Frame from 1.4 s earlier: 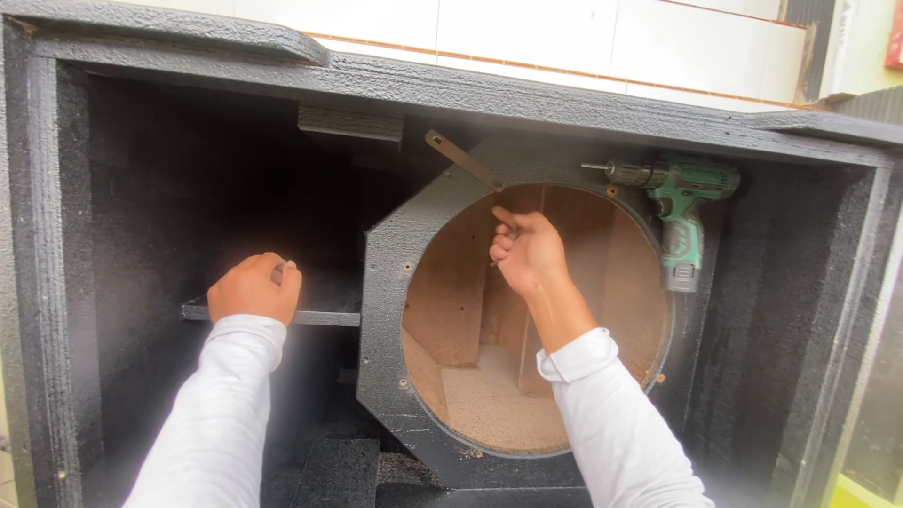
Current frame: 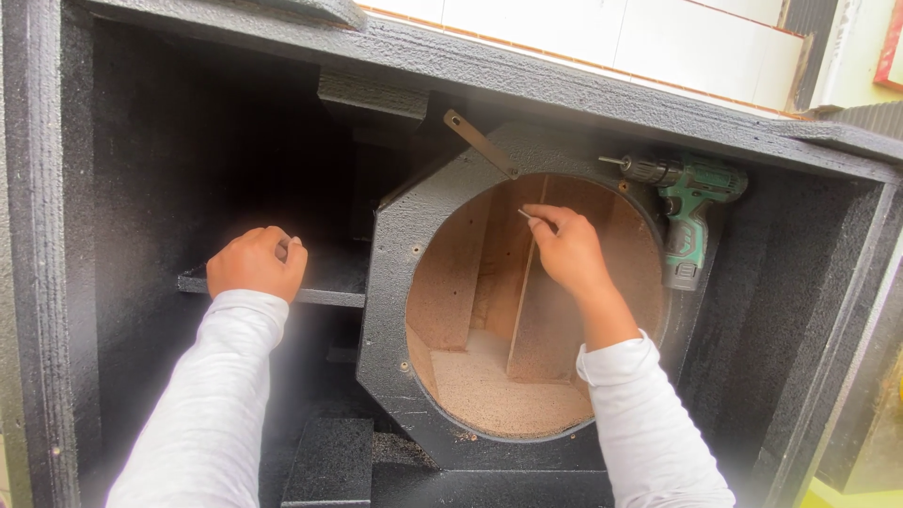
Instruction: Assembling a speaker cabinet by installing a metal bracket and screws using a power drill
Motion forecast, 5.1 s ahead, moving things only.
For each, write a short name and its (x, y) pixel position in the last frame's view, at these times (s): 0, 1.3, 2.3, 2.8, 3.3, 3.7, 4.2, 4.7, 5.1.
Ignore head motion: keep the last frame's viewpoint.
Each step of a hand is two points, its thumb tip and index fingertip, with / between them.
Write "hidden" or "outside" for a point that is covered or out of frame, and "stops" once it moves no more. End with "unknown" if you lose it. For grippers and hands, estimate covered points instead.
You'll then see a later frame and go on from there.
L-shaped hex key: (528, 216) (536, 178) (534, 206) (538, 226) (525, 199) (526, 180) (508, 200) (522, 183) (524, 177)
right hand: (530, 220)/(526, 210) (550, 189)/(546, 175) (531, 230)/(537, 199) (516, 249)/(533, 205) (531, 193)/(520, 203) (515, 181)/(516, 204) (511, 167)/(507, 185) (533, 161)/(511, 171) (537, 158)/(521, 182)

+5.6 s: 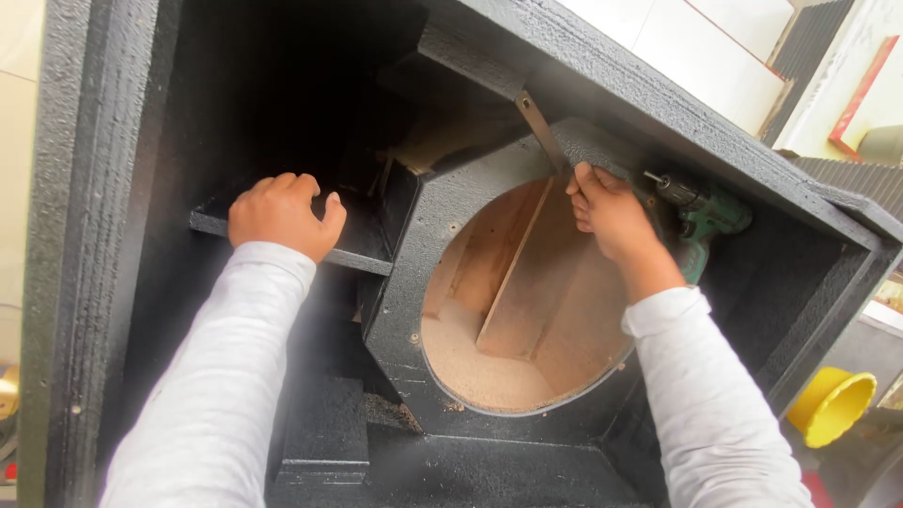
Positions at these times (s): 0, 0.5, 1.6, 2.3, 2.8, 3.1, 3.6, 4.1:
L-shaped hex key: hidden hidden (587, 178) (582, 173) (579, 169) (591, 161) (610, 150) (598, 161)
right hand: (579, 158)/(569, 185) (581, 159)/(564, 186) (576, 166)/(571, 192) (571, 168)/(593, 179) (596, 154)/(584, 172) (587, 138)/(583, 148) (609, 146)/(602, 143) (625, 145)/(614, 145)

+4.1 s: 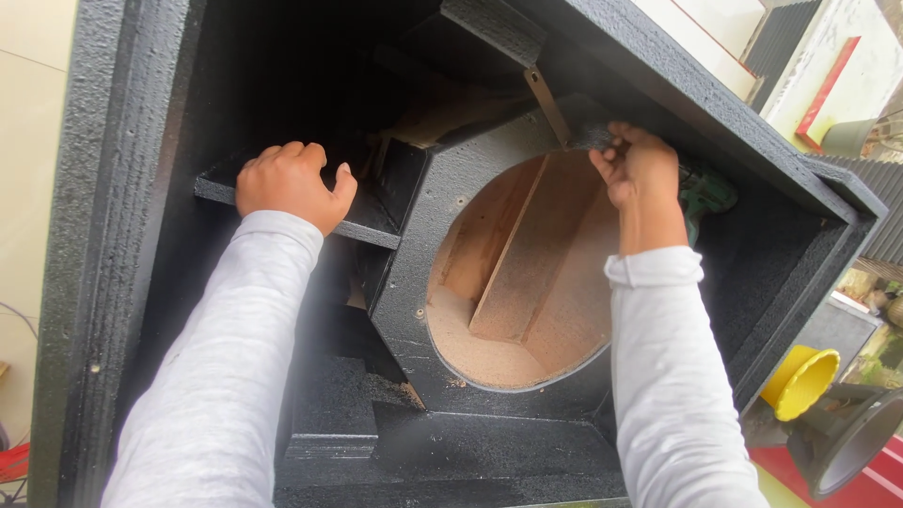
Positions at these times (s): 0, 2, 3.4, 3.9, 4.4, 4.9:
green cordless drill: (701, 198) (701, 198) (701, 198) (697, 209) (727, 309) (678, 372)
L-shaped hex key: (595, 144) (569, 144) (592, 156) (608, 159) (602, 294) (557, 341)
left hand: (344, 171)/(319, 167) (341, 164)/(314, 166) (582, 155)/(578, 146) (591, 147)/(584, 153) (549, 281)/(543, 291) (461, 408)/(463, 411)
right hand: (622, 128)/(610, 128) (621, 164)/(594, 148) (597, 175)/(617, 186) (653, 231)/(703, 225) (689, 316)/(697, 305) (643, 382)/(641, 363)

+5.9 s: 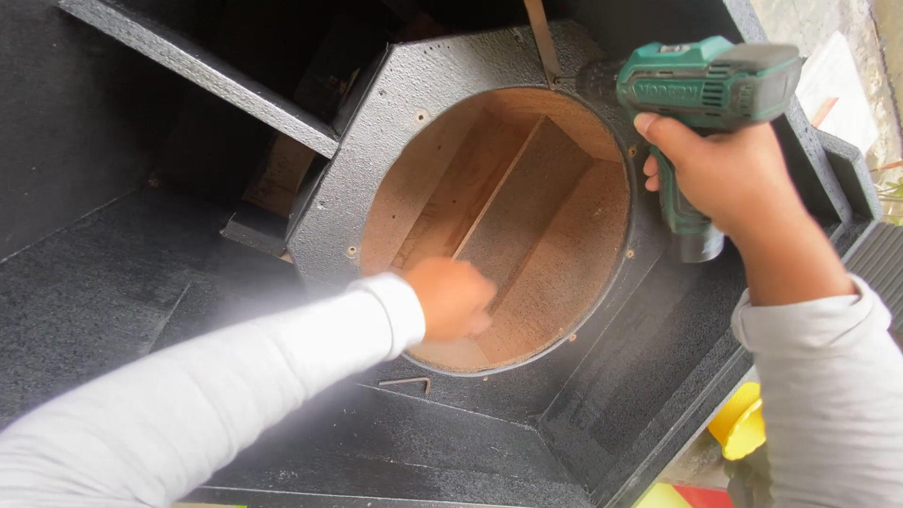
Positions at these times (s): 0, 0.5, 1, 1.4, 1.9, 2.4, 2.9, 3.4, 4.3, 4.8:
green cordless drill: (687, 110) (704, 163) (698, 120) (708, 111) (707, 116) (707, 114) (711, 113) (716, 110) (745, 111) (757, 141)
long dark bolt: (556, 80) (556, 80) (556, 80) (556, 80) (556, 80) (556, 80) (556, 80) (556, 80) (556, 80) (583, 84)
right hand: (645, 121)/(650, 127) (647, 123)/(665, 140) (637, 117)/(648, 144) (647, 115)/(652, 130) (651, 117)/(657, 140) (654, 118)/(660, 141) (660, 117)/(662, 143) (667, 116)/(667, 129) (681, 119)/(681, 131) (694, 142)/(692, 148)

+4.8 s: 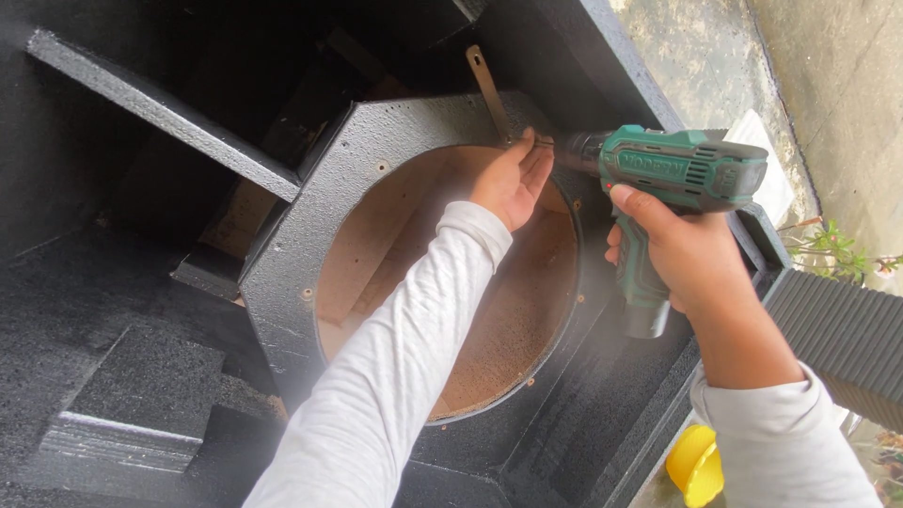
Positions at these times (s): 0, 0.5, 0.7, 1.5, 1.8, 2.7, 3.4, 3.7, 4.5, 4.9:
green cordless drill: (660, 190) (713, 402) (730, 499) outside outside outside outside outside outside outside
long dark bolt: (528, 141) (635, 239) (707, 350) outside outside outside outside outside outside outside
left hand: (530, 130)/(532, 135) (631, 246)/(632, 236) (679, 341)/(678, 324) outside outside outside outside outside outside outside
right hand: (619, 192)/(619, 198) (702, 404)/(645, 375) (722, 498)/(660, 464) outside outside outside outside outside outside outside

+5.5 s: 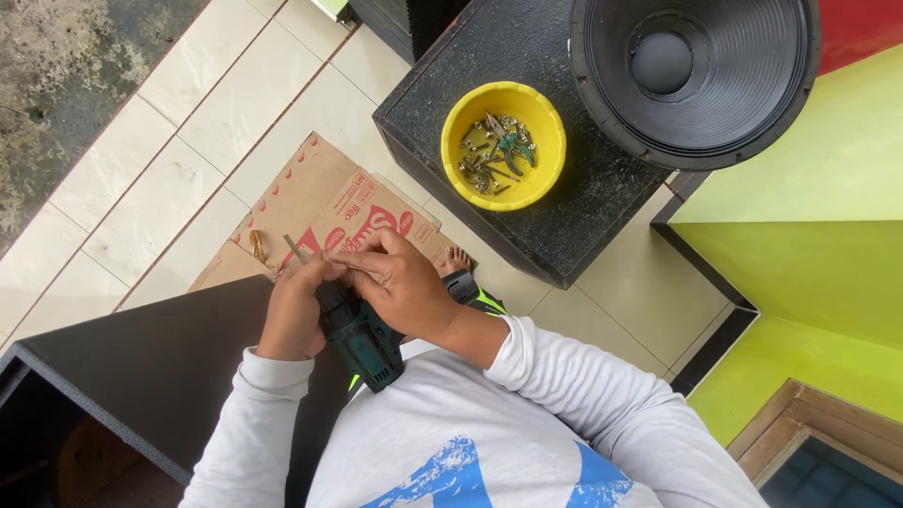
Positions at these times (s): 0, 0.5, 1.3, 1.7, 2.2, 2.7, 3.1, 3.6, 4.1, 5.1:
green cordless drill: (361, 333) (447, 276) (568, 200) (559, 202) (547, 205) (535, 208) (535, 208) (535, 208) (535, 208) hidden
long dark bolt: (295, 250) (303, 317) (313, 389) (326, 423) (317, 464) (275, 503) outside (288, 505) outside (312, 476)
left hand: (334, 266)/(337, 272) (394, 202)/(398, 230) (328, 388)/(326, 389) (335, 421)/(334, 419) (323, 459)/(318, 460) (285, 494)/(283, 498) (286, 507)/outside (299, 497)/(295, 501) (303, 500)/(300, 504) (322, 472)/(321, 474)
right hand: (343, 271)/(333, 257) (471, 306)/(449, 246) (564, 229)/(585, 199) (506, 161)/(498, 157) (497, 158)/(490, 154) (497, 163)/(488, 161) (504, 185)/(497, 184) (502, 191)/(503, 192) (495, 172)/(497, 169) (486, 189)/(494, 184)

